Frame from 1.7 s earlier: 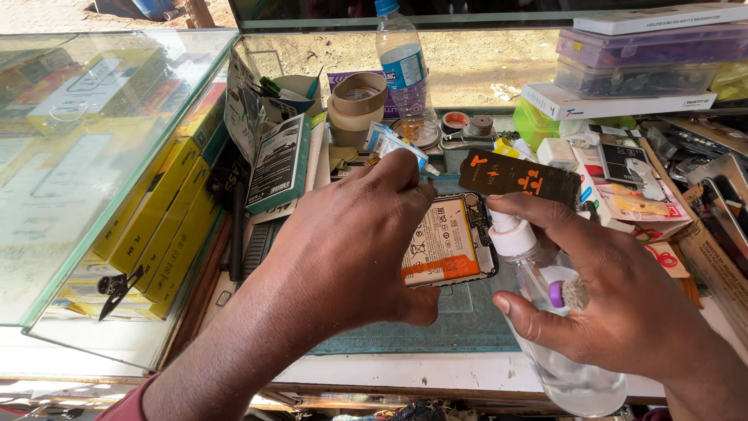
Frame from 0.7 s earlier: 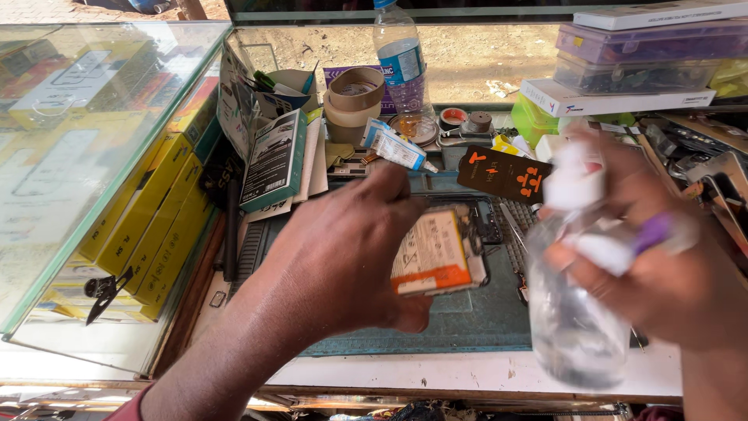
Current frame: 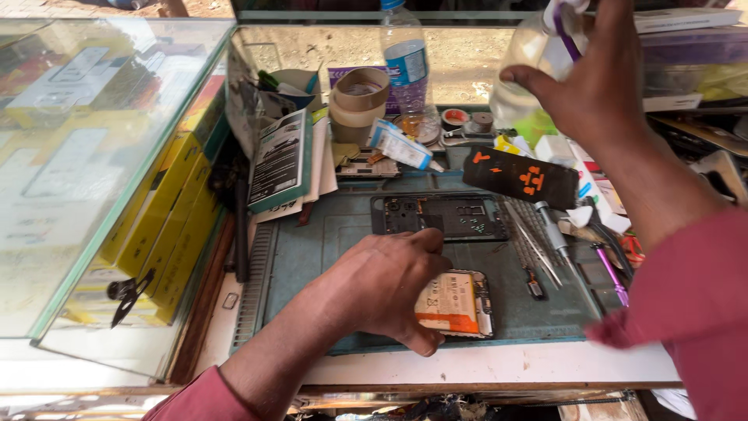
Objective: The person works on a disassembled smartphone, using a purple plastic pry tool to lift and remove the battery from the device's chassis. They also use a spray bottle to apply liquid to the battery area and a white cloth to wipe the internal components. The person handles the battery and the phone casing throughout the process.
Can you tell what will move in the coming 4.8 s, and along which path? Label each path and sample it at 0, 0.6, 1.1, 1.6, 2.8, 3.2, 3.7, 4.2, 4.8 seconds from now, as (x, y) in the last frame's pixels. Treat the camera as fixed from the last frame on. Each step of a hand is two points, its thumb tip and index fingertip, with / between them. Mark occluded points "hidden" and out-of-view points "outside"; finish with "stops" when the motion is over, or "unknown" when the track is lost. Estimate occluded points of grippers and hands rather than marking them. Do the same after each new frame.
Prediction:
clear spray bottle: (534, 72) (512, 77) (501, 93) stops
purple toothbrush: (569, 37) (554, 24) (506, 198) (531, 255) (525, 256) (525, 256) (523, 261) (533, 252) (531, 262)
left hand: (427, 346)/(437, 277) (425, 349)/(441, 279) (419, 343)/(445, 275) (409, 353)/(450, 276) (409, 353)/(448, 277) (409, 352)/(450, 278) (408, 353)/(450, 278) (414, 348)/(452, 275) (434, 361)/(466, 282)
right hand: (512, 79)/outside (515, 52)/(565, 3) (524, 211)/(500, 204) (525, 282)/(514, 272) (517, 285)/(507, 280) (516, 281)/(506, 276) (512, 288)/(503, 283) (532, 278)/(518, 270) (525, 289)/(514, 284)

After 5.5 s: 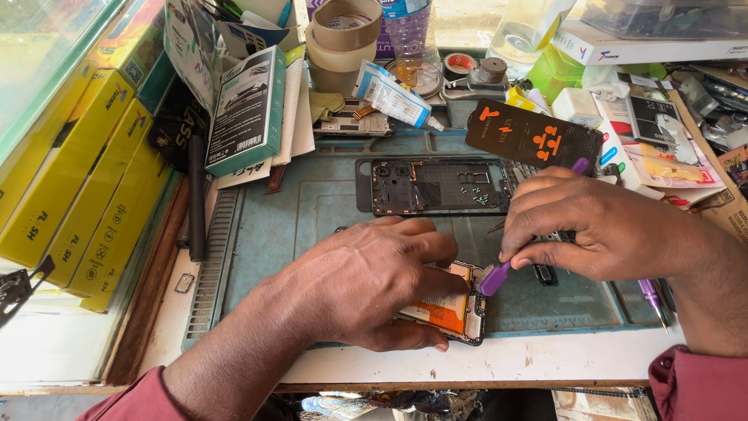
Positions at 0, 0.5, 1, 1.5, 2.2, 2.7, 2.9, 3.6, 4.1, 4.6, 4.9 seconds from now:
purple toothbrush: (528, 229) (521, 215) (525, 212) (515, 226) (526, 210) (528, 217) (528, 216) (522, 217) (529, 214) (526, 227) (528, 225)
right hand: (522, 266)/(509, 263) (508, 257)/(499, 252) (505, 263)/(499, 262) (507, 267)/(504, 264) (506, 254)/(501, 252) (505, 261)/(501, 259) (506, 262)/(503, 259) (506, 254)/(504, 249) (513, 247)/(503, 240) (509, 261)/(501, 260) (510, 260)/(504, 259)

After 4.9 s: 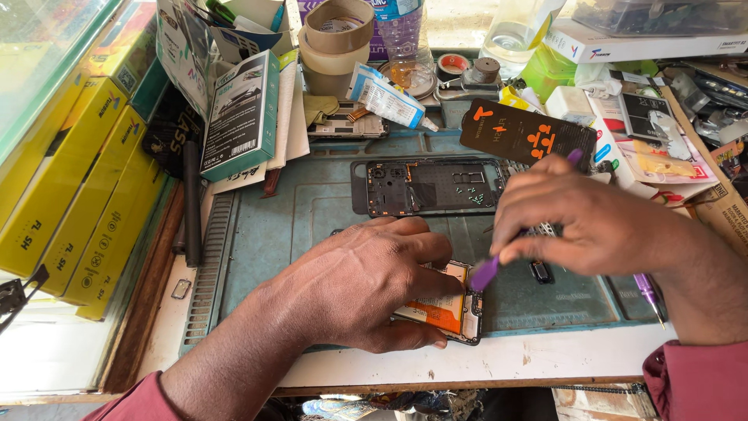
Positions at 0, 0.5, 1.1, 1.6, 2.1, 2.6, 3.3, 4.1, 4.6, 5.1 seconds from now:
opened smartphone with orange-tab battery: (431, 308) (432, 308) (431, 306) (430, 302) (430, 299) (430, 256) (442, 240) (452, 247) (452, 252) (451, 272)
purple toothbrush: (524, 225) (531, 220) (541, 207) (600, 106) (592, 208) (557, 203) stops
left hand: (422, 347)/(458, 298) (422, 348)/(455, 300) (426, 348)/(455, 296) (428, 351)/(466, 266) (435, 345)/(455, 254) (446, 318)/(448, 202) (454, 300)/(451, 185) (456, 301)/(457, 186) (459, 304)/(459, 190) (461, 332)/(471, 229)
right hand: (506, 260)/(501, 259) (517, 251)/(508, 246) (525, 233)/(517, 229) (585, 127)/(586, 91) (565, 180)/(581, 164) (518, 196)/(495, 195) (467, 236)/(456, 222) (482, 229)/(462, 215) (483, 232)/(459, 218) (514, 175)/(501, 179)

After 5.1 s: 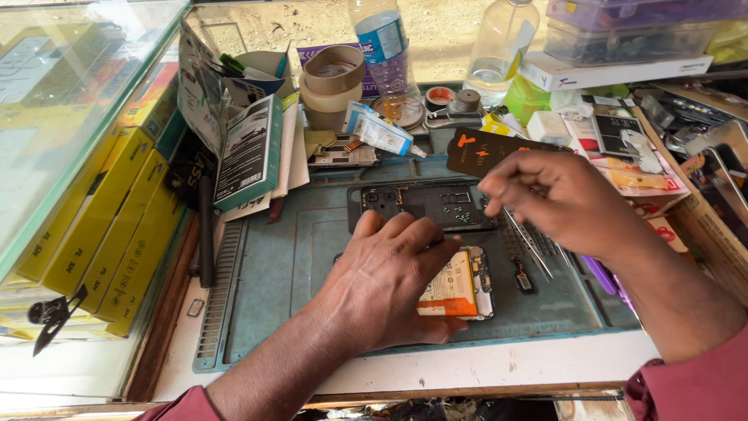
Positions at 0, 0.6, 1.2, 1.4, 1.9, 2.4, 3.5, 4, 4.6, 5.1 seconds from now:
opened smartphone with orange-tab battery: (442, 284) (422, 292) stops
left hand: (451, 339)/(455, 243) (405, 278)/(394, 218) (364, 355)/(340, 300) (361, 355)/(339, 308) (354, 357)/(332, 319) (357, 357)/(336, 322) (359, 350)/(337, 312) stops
right hand: (492, 192)/(482, 195) (465, 250)/(461, 226) (423, 281)/(411, 257) (397, 272)/(387, 258) (391, 283)/(389, 265) (393, 282)/(389, 272) (415, 298)/(394, 276) (411, 302)/(390, 282) (396, 271)/(382, 257) (398, 272)/(390, 259)

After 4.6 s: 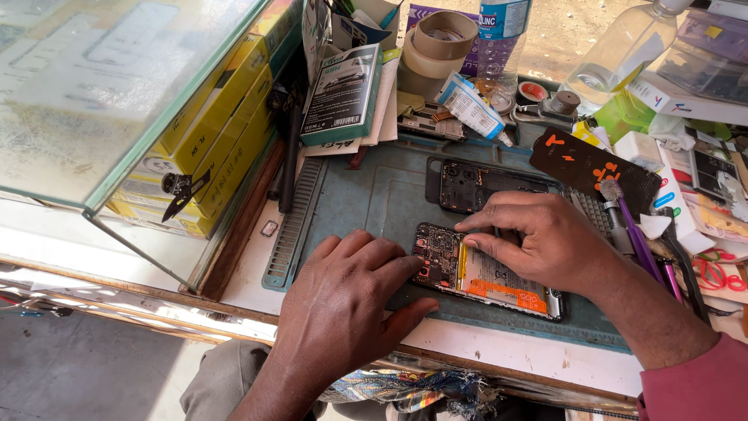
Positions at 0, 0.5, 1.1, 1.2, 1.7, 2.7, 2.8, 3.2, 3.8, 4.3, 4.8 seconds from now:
left hand: (430, 308)/(411, 270) (430, 307)/(408, 270) (431, 303)/(411, 262) (428, 293)/(408, 256) (398, 258)/(379, 256) (400, 260)/(381, 255) (401, 261)/(381, 255) (402, 267)/(383, 258) (410, 279)/(391, 266) stops

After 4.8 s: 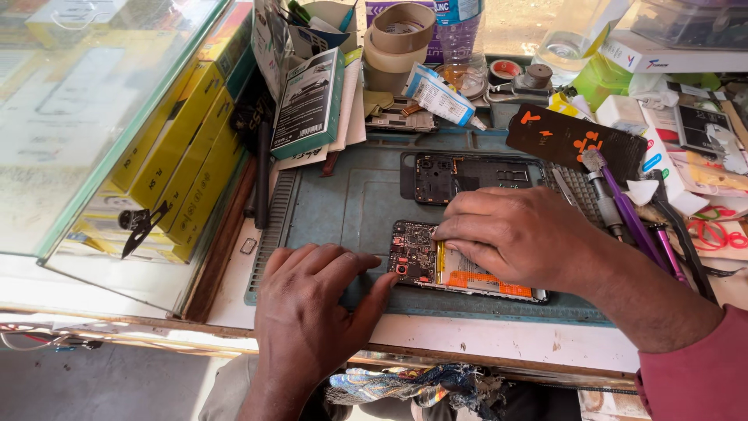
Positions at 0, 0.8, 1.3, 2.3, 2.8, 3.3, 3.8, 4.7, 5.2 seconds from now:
small white cloth: (642, 192) (642, 192) (642, 192) (642, 192) (642, 192) (642, 192) (642, 192) (644, 161) (635, 145)
left hand: (389, 280)/(370, 265) (426, 350)/(409, 308) (450, 384)/(433, 305) (448, 371)/(430, 305) (448, 373)/(429, 304) (448, 369)/(428, 304) (450, 367)/(427, 305) stops
right hand: (451, 250)/(444, 233) (454, 252)/(443, 234) (455, 280)/(443, 245) (455, 299)/(433, 270) (452, 291)/(428, 265) (488, 208)/(496, 197) (637, 171)/(648, 163) (654, 156)/(652, 150) (642, 136)/(650, 131)

